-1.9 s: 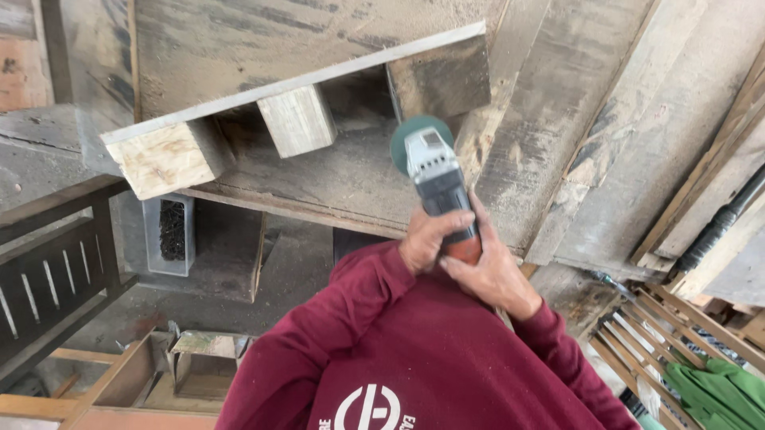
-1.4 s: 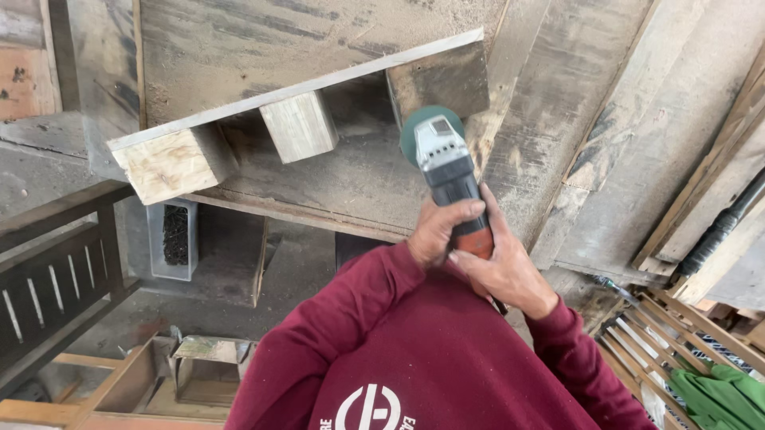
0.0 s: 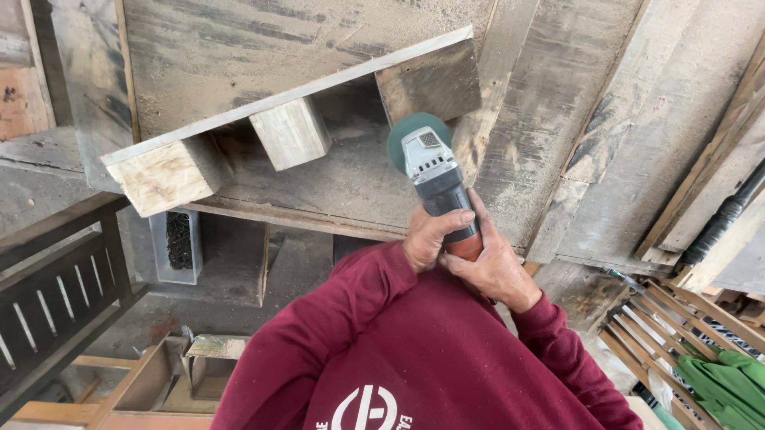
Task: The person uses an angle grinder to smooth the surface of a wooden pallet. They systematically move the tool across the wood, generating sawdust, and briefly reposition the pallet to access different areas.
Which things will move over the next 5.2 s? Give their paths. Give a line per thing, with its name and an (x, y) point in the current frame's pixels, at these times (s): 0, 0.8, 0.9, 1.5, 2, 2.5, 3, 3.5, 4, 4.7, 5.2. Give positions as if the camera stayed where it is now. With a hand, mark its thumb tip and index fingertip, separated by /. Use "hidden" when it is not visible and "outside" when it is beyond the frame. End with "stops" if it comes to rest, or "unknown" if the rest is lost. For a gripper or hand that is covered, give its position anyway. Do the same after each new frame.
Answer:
angle grinder with green disc: (442, 193) (475, 173) (480, 172) (543, 155) (470, 180) (443, 161) (439, 137) (450, 115) (467, 115) (479, 115) (490, 102)
left hand: (466, 213)/(465, 193) (503, 193)/(500, 177) (504, 193)/(501, 176) (563, 183)/(561, 172) (495, 202)/(487, 187) (469, 173)/(468, 159) (465, 153)/(462, 140) (470, 141)/(470, 134) (492, 130)/(489, 120) (506, 124)/(499, 108) (516, 126)/(514, 120)
right hand: (444, 258)/(475, 186) (474, 237)/(507, 169) (477, 237)/(511, 168) (517, 224)/(569, 166) (460, 251)/(502, 185) (439, 229)/(477, 160) (434, 208)/(474, 143) (446, 186)/(480, 131) (469, 185)/(499, 132) (478, 177)/(513, 115) (497, 177)/(526, 129)

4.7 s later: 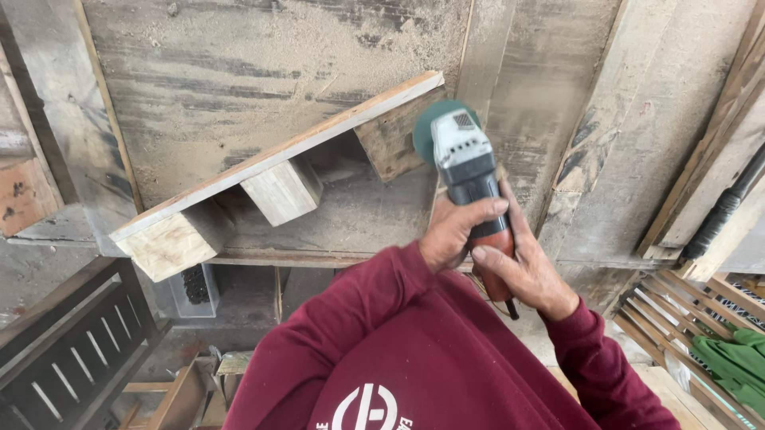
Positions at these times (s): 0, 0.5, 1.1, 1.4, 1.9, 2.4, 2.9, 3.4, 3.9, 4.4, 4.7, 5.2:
angle grinder with green disc: (472, 182) (482, 164) (460, 199) (456, 212) (444, 209) (464, 246) (452, 250) (510, 232) (468, 227) (500, 203) (486, 224) (496, 209)
left hand: (499, 197)/(491, 171) (510, 194)/(508, 180) (490, 213)/(486, 191) (481, 226)/(480, 205) (469, 238)/(469, 223) (486, 275)/(487, 253) (475, 274)/(474, 253) (532, 258)/(532, 234) (491, 250)/(491, 228) (523, 227)/(523, 209) (512, 250)/(508, 232) (526, 222)/(520, 203)
right hand: (477, 245)/(507, 175) (496, 241)/(522, 180) (472, 264)/(494, 194) (464, 274)/(487, 203) (455, 282)/(478, 215) (458, 319)/(495, 246) (464, 313)/(485, 241) (506, 305)/(542, 232) (480, 300)/(503, 224) (499, 277)/(535, 208) (488, 299)/(520, 228) (502, 276)/(526, 202)

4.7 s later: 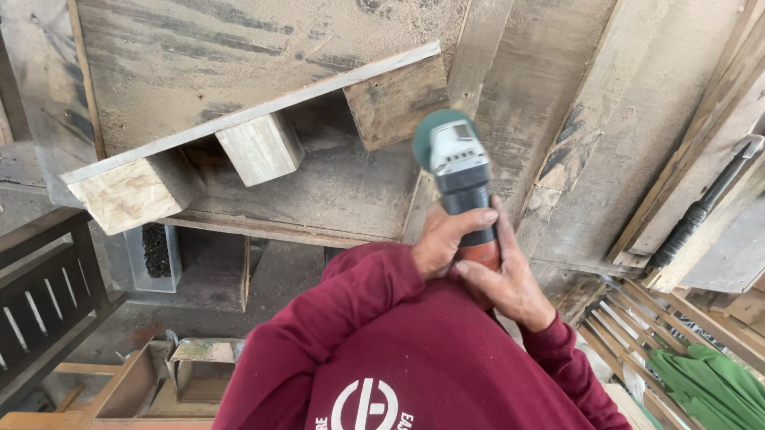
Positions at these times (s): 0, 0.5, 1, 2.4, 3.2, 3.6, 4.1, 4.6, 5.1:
angle grinder with green disc: (465, 191) (476, 175) (484, 146) (456, 158) (486, 147) (445, 150) (402, 183) (450, 136) (402, 149)
left hand: (489, 216)/(487, 201) (505, 188)/(501, 173) (509, 181)/(507, 173) (485, 179)/(482, 162) (508, 174)/(509, 160) (470, 174)/(464, 159) (428, 201)/(426, 186) (473, 164)/(471, 150) (425, 170)/(424, 157)
right hand: (461, 267)/(498, 199) (476, 243)/(507, 171) (483, 231)/(516, 168) (463, 234)/(497, 160) (473, 225)/(519, 157) (442, 226)/(474, 158) (415, 255)/(431, 182) (436, 212)/(478, 145) (398, 221)/(425, 163)

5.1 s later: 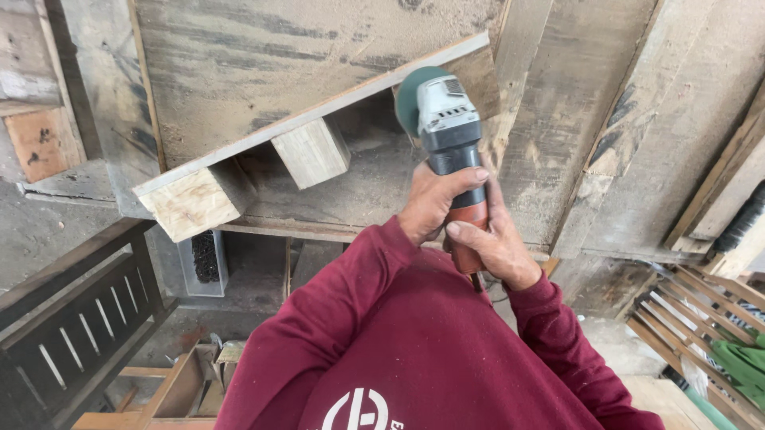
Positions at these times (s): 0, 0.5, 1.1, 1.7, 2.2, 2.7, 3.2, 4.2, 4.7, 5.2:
angle grinder with green disc: (453, 150) (443, 189) (472, 169) (525, 166) (481, 206) (478, 218) (535, 156) (454, 208) (493, 205) (480, 192)
left hand: (480, 172)/(477, 158) (470, 214)/(463, 190) (502, 193)/(493, 175) (549, 201)/(538, 175) (506, 233)/(497, 210) (505, 251)/(496, 223) (561, 187)/(549, 167) (478, 231)/(468, 210) (512, 227)/(512, 209) (504, 220)/(502, 203)
right hand: (453, 225)/(476, 163) (444, 268)/(468, 191) (472, 244)/(494, 175) (505, 244)/(550, 173) (473, 276)/(500, 209) (470, 293)/(497, 220) (518, 231)/(552, 167) (450, 279)/(472, 206) (480, 275)/(523, 211) (478, 270)/(512, 202)

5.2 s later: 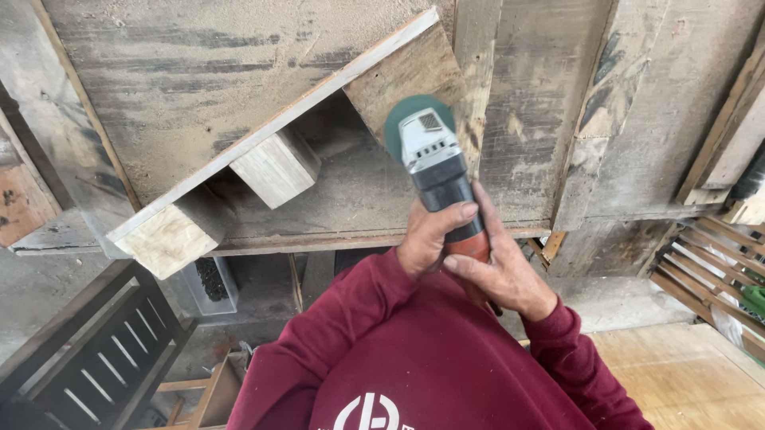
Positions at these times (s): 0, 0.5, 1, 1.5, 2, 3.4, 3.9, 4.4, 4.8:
angle grinder with green disc: (443, 184) (498, 151) (495, 200) (542, 176) (522, 208) (500, 167) (488, 178) (483, 155) (485, 146)
wooden pallet board with three blocks: (271, 162) (271, 162) (271, 162) (271, 162) (271, 162) (271, 162) (283, 114) (266, 108) (294, 66)
left hand: (468, 212)/(468, 193) (520, 176)/(521, 158) (522, 226)/(517, 200) (569, 206)/(565, 179) (541, 282)/(502, 205) (380, 183)/(347, 149) (339, 134)/(290, 69) (319, 138)/(271, 46) (312, 41)/outside
right hand: (451, 267)/(483, 189) (501, 230)/(539, 154) (505, 274)/(529, 193) (536, 250)/(573, 174) (508, 241)/(510, 198) (480, 196)/(482, 168) (465, 207)/(463, 176) (460, 183)/(460, 158) (458, 173)/(454, 153)

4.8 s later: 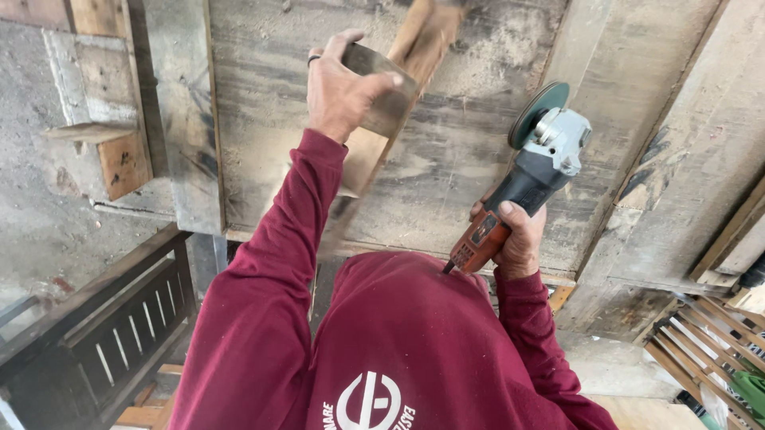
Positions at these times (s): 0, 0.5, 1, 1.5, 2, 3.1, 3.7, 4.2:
angle grinder with green disc: (530, 184) (528, 166) (531, 146) (503, 117) (511, 128) (564, 181) (545, 196) (630, 223)
wooden pallet board with three blocks: (380, 98) (340, 43) (371, 36) (373, 54) (394, 63) (390, 103) (376, 142) (358, 155)
left hand: (397, 81)/(358, 31) (318, 38)/(278, 45) (368, 38)/(324, 60) (367, 86)/(380, 9) (397, 110)/(388, 21) (431, 77)/(419, 67) (419, 122)/(399, 120) (513, 155)/(495, 55)
right hand: (505, 203)/(500, 187) (506, 188)/(502, 165) (503, 169)/(512, 143) (484, 142)/(496, 108) (476, 157)/(499, 118) (541, 205)/(545, 177) (521, 225)/(524, 183) (600, 239)/(612, 212)

